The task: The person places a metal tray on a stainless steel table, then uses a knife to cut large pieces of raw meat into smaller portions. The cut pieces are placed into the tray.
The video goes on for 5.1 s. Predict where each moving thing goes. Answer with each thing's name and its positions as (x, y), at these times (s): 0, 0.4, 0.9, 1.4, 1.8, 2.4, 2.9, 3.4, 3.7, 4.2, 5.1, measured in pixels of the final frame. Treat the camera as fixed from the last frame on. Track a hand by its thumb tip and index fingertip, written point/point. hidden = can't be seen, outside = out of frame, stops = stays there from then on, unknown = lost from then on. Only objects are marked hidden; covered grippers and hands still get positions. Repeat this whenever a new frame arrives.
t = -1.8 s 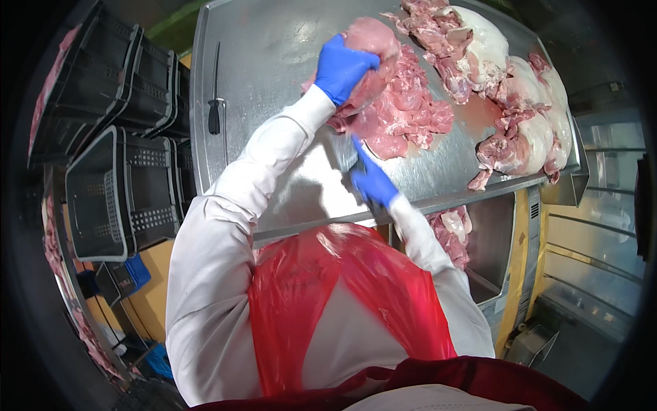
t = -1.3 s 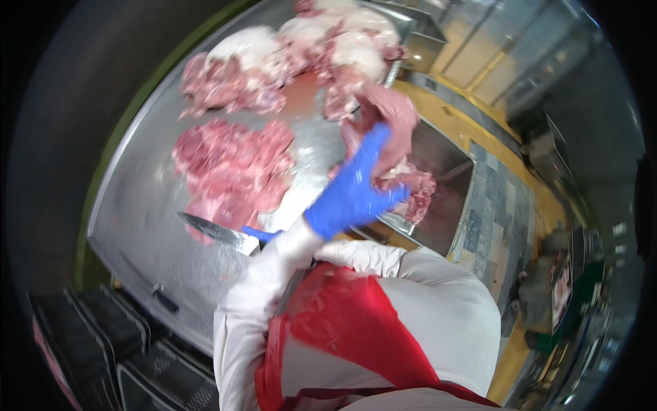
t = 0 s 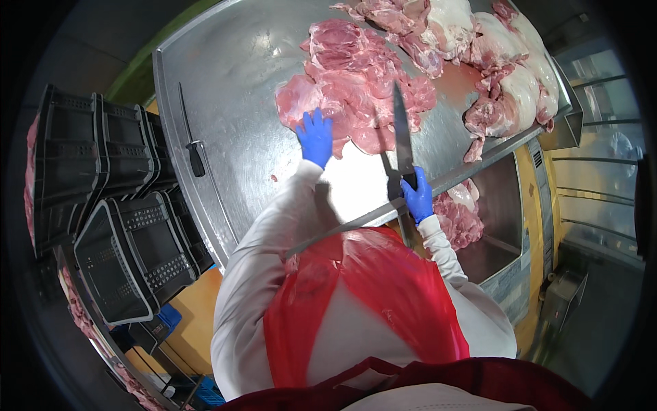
large black-handled butcher knife: (403, 139) (413, 146) (433, 66) (367, 128) (359, 96) (380, 195) (363, 149) (333, 92) (373, 188) (332, 129) (362, 186)
large boneless slab of raw meat: (354, 90) (354, 89) (370, 106) (407, 119) (406, 118) (391, 123) (398, 119) (400, 113) (387, 125) (382, 123) (397, 169)
long dark pink cut of meat: hidden hidden hidden hidden hidden hidden (328, 147) (330, 149) (329, 154) (328, 161) (301, 149)
left hand: (327, 139)/(329, 120) (327, 106)/(313, 88) (370, 150)/(359, 122) (344, 128)/(337, 110) (339, 120)/(327, 106) (317, 123)/(304, 111) (335, 112)/(330, 102) (332, 105)/(323, 102) (313, 117)/(305, 116) (320, 131)/(314, 127) (317, 152)/(311, 141)
right hand: (402, 183)/(409, 167) (398, 174)/(403, 163) (421, 98)/(428, 92) (375, 169)/(379, 138) (368, 138)/(369, 107) (402, 236)/(397, 202) (378, 195)/(379, 159) (353, 132)/(345, 101) (387, 222)/(382, 191) (358, 166)/(349, 137) (388, 211)/(369, 178)

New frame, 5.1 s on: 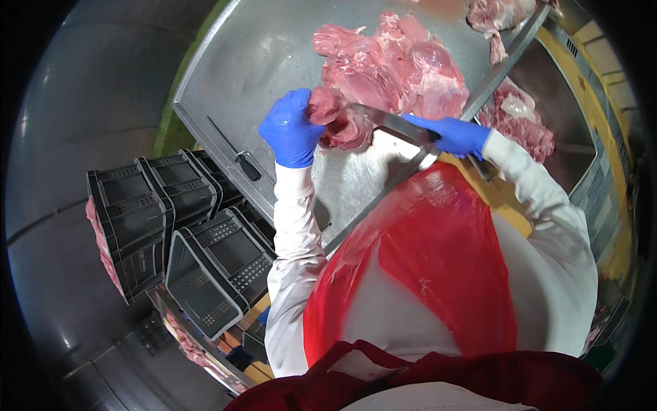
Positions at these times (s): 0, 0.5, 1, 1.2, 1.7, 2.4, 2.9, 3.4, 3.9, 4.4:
large black-handled butcher knife: (395, 124) (387, 152) (428, 151) (477, 171) (465, 120) (382, 95) (430, 88) (378, 108) (378, 123) (391, 128)
large boneless slab of raw meat: (392, 70) (392, 70) (392, 70) (392, 70) (392, 70) (358, 98) (357, 75) (362, 67) (358, 63) (358, 62)
long dark pink cut of meat: (339, 118) (314, 121) (337, 67) (446, 93) (516, 139) stops
left hand: (326, 105)/(314, 98) (312, 111)/(292, 95) (372, 51)/(368, 22) (523, 85)/(530, 72) (409, 98)/(390, 77) (339, 105)/(328, 102) (353, 90)/(343, 77) (351, 88)/(335, 79) (344, 86)/(334, 78) (330, 87)/(323, 75)
right hand: (431, 139)/(398, 114) (412, 171)/(384, 146) (458, 187)/(441, 151) (488, 206)/(487, 165) (477, 163)/(477, 157) (412, 127)/(402, 106) (444, 124)/(443, 102) (407, 144)/(397, 108) (392, 145)/(387, 113) (422, 155)/(405, 122)

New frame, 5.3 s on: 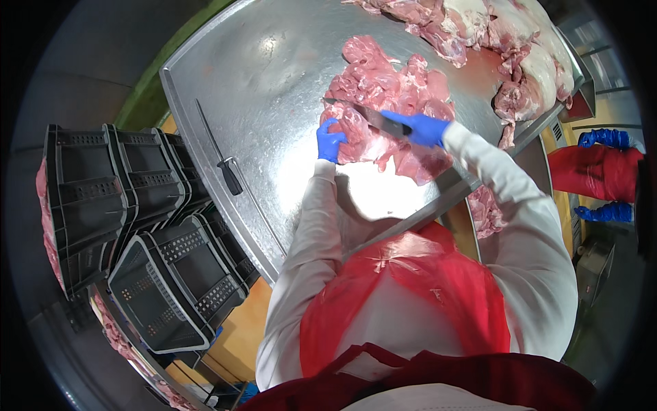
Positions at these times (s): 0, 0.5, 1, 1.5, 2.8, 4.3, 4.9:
large black-handled butcher knife: (374, 117) (378, 143) (385, 164) (408, 183) (381, 189) (326, 142) (378, 186)
large boneless slab of raw meat: (388, 105) (385, 111) (394, 116) (388, 122) (379, 120) (390, 117) (398, 125)
small pink cut of meat: hidden hidden (339, 135) (334, 152) (328, 132) (342, 177) (334, 193)
left hand: (344, 135)/(337, 119) (332, 139)/(327, 123) (327, 136)/(319, 124) (300, 177)/(291, 167) (326, 149)/(310, 134) (350, 156)/(342, 155) (333, 192)/(319, 186)
right hand: (403, 133)/(379, 112) (397, 157)/(376, 131) (408, 188)/(394, 158) (435, 220)/(427, 191) (408, 217)/(398, 192) (374, 174)/(357, 146) (411, 212)/(394, 186)

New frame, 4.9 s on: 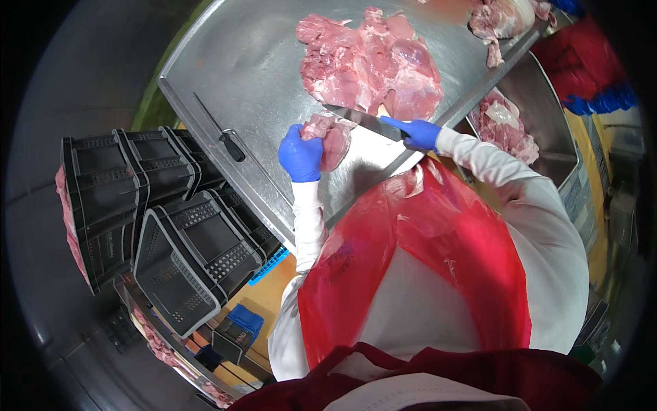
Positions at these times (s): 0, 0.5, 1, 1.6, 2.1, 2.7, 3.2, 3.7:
large black-handled butcher knife: (368, 121) (393, 131) (339, 134) (397, 124) (432, 84) (415, 78) (384, 70) (370, 69)
large boneless slab of raw meat: (370, 67) (370, 67) (370, 67) (370, 67) (378, 63) (375, 60) (393, 63) (380, 61)
small pink cut of meat: (328, 140) (347, 118) (306, 112) (501, 113) (504, 133) stops
left hand: (318, 129)/(304, 127) (344, 107)/(339, 89) (291, 103)/(279, 94) (514, 142)/(520, 112) (355, 88)/(341, 68) (356, 69)/(346, 58) (364, 76)/(360, 71) (354, 80)/(350, 69)
right hand: (409, 141)/(383, 118) (429, 156)/(408, 125) (354, 147)/(336, 140) (438, 161)/(431, 141) (448, 126)/(446, 108) (432, 120)/(430, 108) (385, 107)/(389, 103) (374, 99)/(373, 95)

